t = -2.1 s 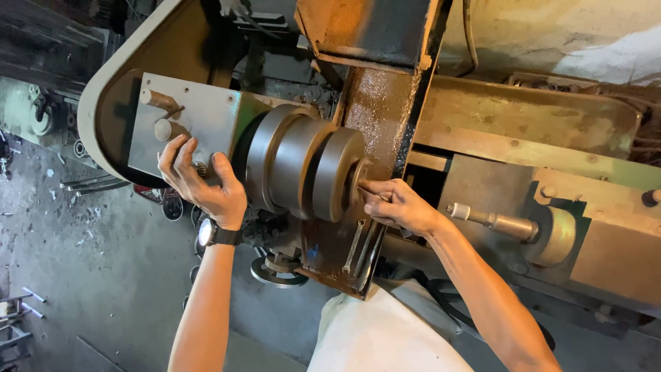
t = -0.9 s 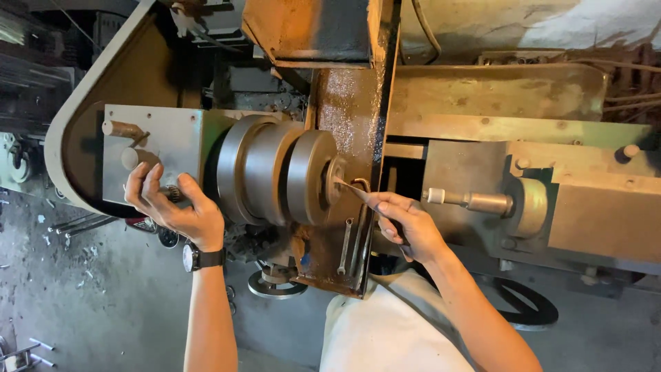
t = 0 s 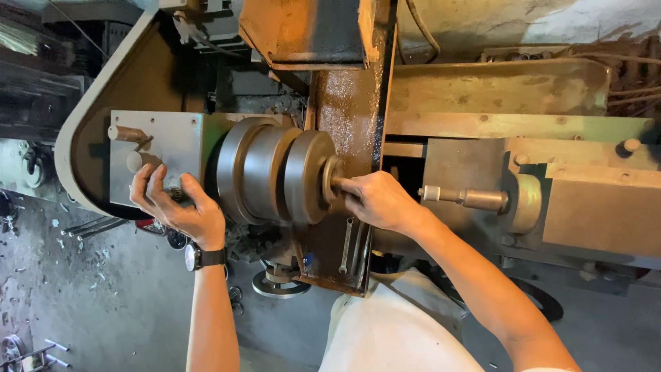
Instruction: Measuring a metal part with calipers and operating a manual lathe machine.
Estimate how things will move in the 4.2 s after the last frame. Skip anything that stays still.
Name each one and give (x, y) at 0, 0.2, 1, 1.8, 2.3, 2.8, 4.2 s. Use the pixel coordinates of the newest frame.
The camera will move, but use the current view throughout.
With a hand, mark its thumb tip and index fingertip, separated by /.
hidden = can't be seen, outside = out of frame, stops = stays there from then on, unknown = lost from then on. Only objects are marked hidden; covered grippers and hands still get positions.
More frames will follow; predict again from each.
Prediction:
left hand: (181, 175)/(165, 170) (179, 174)/(164, 169) (178, 174)/(167, 168) (180, 172)/(168, 168) (180, 172)/(169, 168) (181, 174)/(168, 170) (472, 313)/(484, 284)
right hand: (350, 200)/(336, 180) (352, 205)/(332, 181) (344, 202)/(325, 194) (347, 203)/(330, 194) (344, 204)/(325, 193) (348, 205)/(329, 194) outside

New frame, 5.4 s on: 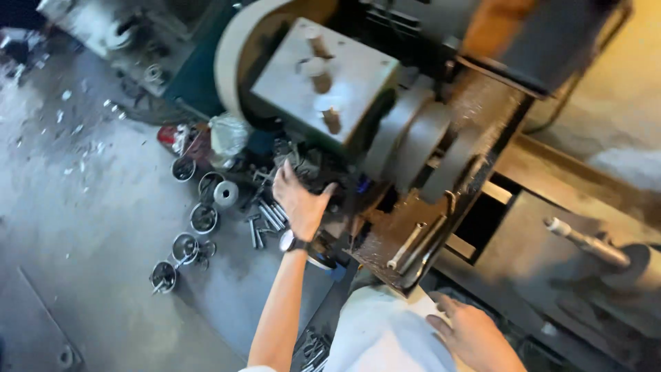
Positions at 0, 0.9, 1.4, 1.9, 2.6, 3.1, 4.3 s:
gray-green rag: (299, 165) (235, 253) (319, 271) (511, 278) (488, 236) (475, 236) (301, 238)
left hand: (325, 179)/(288, 161) (179, 260)/(205, 217) (260, 245)/(237, 228) (499, 308)/(509, 268) (472, 79)/(459, 61) (376, 206)/(371, 193) (322, 289)/(327, 275)
right hand: (431, 318)/(435, 300) (315, 270)/(320, 221) (495, 328)/(476, 310) (506, 261)/(544, 210) (474, 203)/(496, 167) (479, 188)/(479, 171) (305, 91)/(324, 80)

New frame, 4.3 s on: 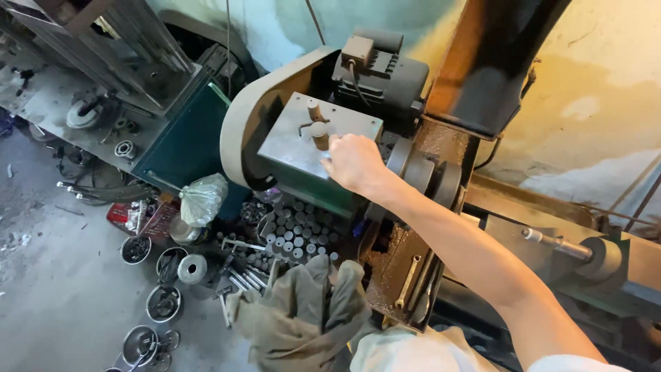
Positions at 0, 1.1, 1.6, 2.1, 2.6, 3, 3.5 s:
gray-green rag: (302, 313) (330, 276) (333, 225) (378, 216) (378, 216) (378, 216) hidden
shiny steel cylindrical pin: hidden (437, 293) (446, 312) (483, 305) (480, 270) (471, 261) (449, 229)
small needle bearing ring: hidden (335, 179) (335, 179) (351, 172) (487, 258) (480, 251) (460, 218)
left hand: (334, 368)/(335, 351) (300, 279)/(292, 268) (343, 249)/(315, 217) (376, 170)/(367, 159) (503, 268)/(503, 244) (484, 219)/(489, 202) (431, 164)/(435, 148)
right hand: (323, 162)/(338, 153) (456, 293)/(454, 288) (467, 303)/(461, 303) (513, 310)/(497, 291) (518, 272)/(513, 255) (500, 260)/(496, 250) (480, 222)/(482, 213)

